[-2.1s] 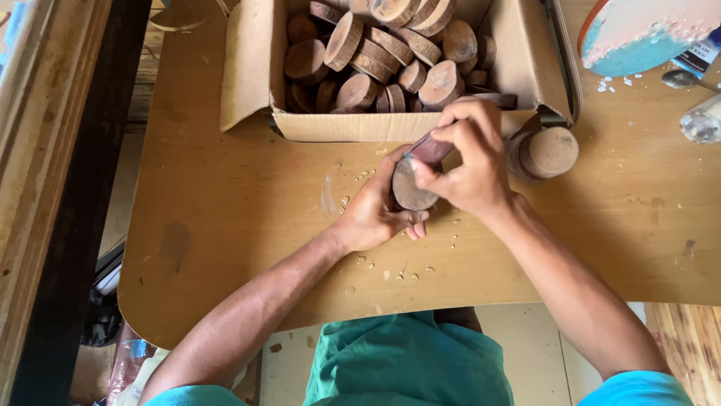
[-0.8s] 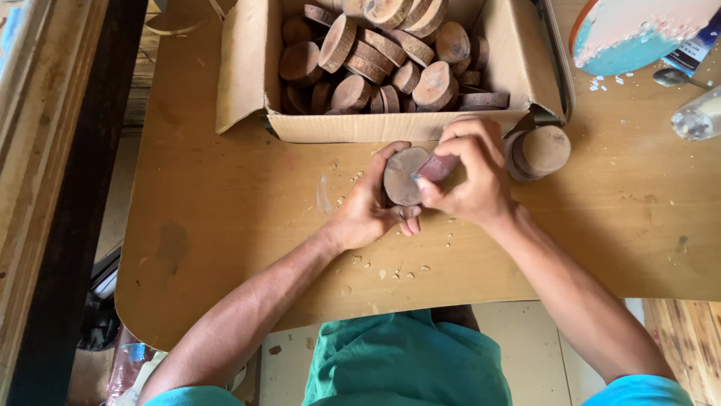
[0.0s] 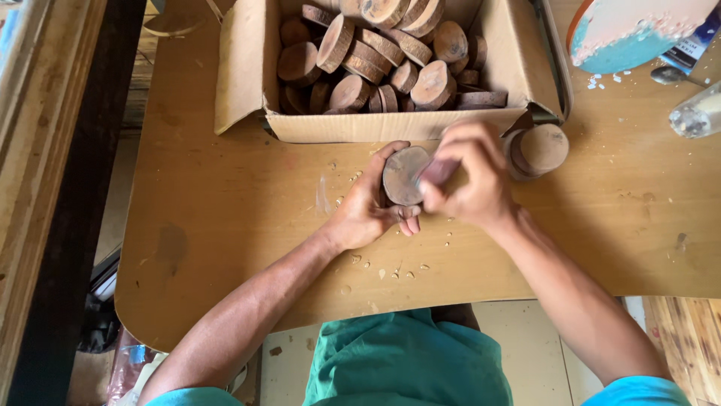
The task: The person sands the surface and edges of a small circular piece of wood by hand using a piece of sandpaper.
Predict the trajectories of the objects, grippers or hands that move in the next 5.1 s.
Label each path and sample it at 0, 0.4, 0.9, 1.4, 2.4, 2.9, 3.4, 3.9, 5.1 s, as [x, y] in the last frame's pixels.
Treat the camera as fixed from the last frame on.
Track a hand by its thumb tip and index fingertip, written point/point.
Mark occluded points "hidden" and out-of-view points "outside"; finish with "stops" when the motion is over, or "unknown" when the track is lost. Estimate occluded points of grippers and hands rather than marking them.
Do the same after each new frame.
maroon sandpaper block: [444, 165] [421, 190] [406, 170] [421, 150] [429, 151] [425, 171] [415, 176] [405, 179] [430, 184]
right hand: [421, 182]/[440, 158] [396, 207]/[416, 182] [383, 182]/[400, 160] [399, 163]/[420, 145] [407, 160]/[434, 147] [401, 181]/[425, 167] [390, 192]/[413, 171] [383, 192]/[403, 174] [404, 195]/[427, 178]

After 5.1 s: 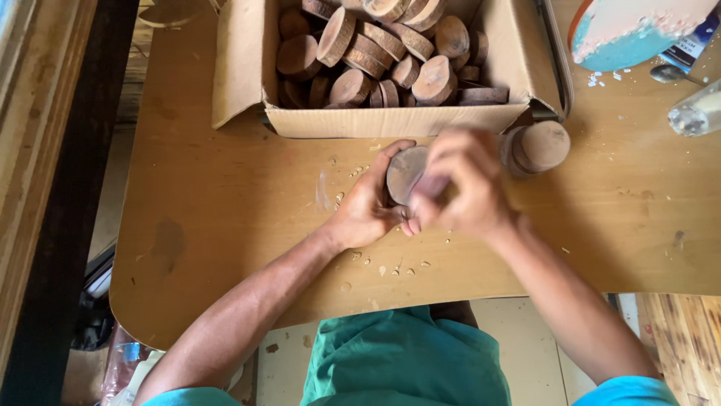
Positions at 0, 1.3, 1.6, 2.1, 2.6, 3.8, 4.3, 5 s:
maroon sandpaper block: [434, 182] [435, 233] [446, 210] [443, 138] [443, 151] [431, 149] [431, 146] [410, 192]
left hand: [414, 212]/[415, 143] [417, 204]/[405, 133] [416, 200]/[404, 133] [419, 213]/[416, 144] [418, 211]/[407, 134] [400, 151]/[420, 171] [399, 150]/[424, 162] [394, 156]/[414, 157]
right hand: [407, 193]/[430, 175] [418, 264]/[415, 177] [424, 244]/[450, 176] [417, 147]/[445, 130] [419, 165]/[442, 145] [405, 165]/[430, 140] [409, 163]/[434, 141] [388, 210]/[404, 192]

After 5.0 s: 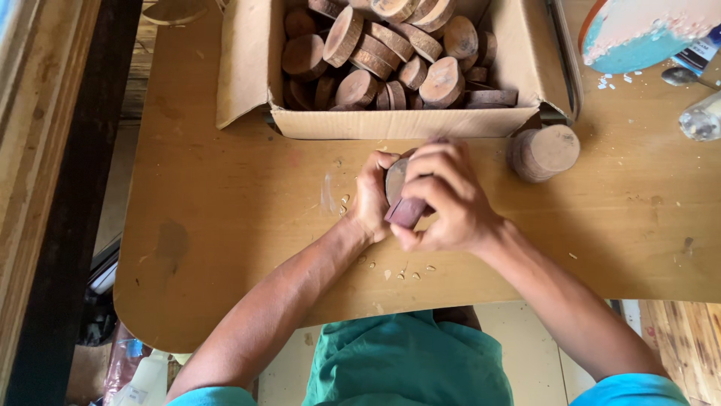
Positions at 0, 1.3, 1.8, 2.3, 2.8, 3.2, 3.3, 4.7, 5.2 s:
maroon sandpaper block: [417, 196] [430, 149] [426, 149] [442, 154] [438, 171] [442, 156] [428, 175] [413, 172] [412, 188]
right hand: [394, 213]/[410, 196] [406, 175]/[423, 147] [403, 173]/[420, 145] [417, 180]/[437, 156] [418, 194]/[433, 170] [415, 182]/[432, 159] [406, 198]/[421, 177] [384, 202]/[404, 179] [384, 221]/[400, 203]

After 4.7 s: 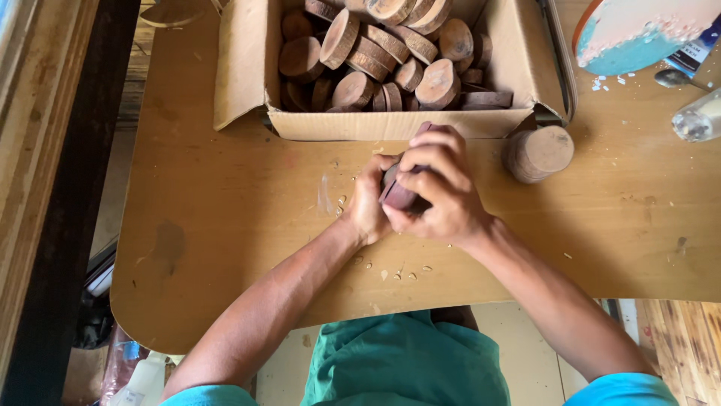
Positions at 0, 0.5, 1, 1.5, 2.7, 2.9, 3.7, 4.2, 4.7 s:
maroon sandpaper block: [409, 173] [408, 188] [409, 180] [417, 158] [397, 200] [434, 147] [411, 190] [422, 184] [430, 172]
left hand: [404, 150]/[424, 154] [401, 160]/[424, 166] [408, 155]/[425, 161] [399, 165]/[417, 175] [407, 163]/[419, 171] [401, 163]/[425, 170] [397, 160]/[418, 162] stops
right hand: [380, 202]/[400, 180] [381, 221]/[396, 204] [377, 212]/[396, 195] [388, 189]/[406, 170] [369, 241]/[384, 216] [409, 177]/[427, 157] [382, 224]/[399, 204] [393, 214]/[409, 194] [404, 199]/[421, 177]

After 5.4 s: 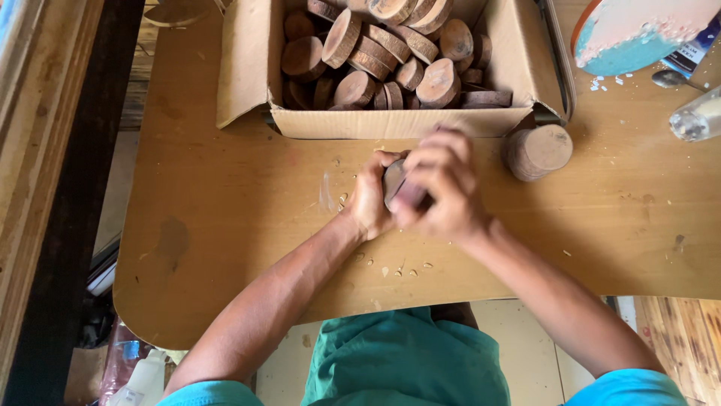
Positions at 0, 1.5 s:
maroon sandpaper block: [420, 175] [399, 202]
right hand: [390, 200]/[409, 181] [376, 247]/[387, 220]

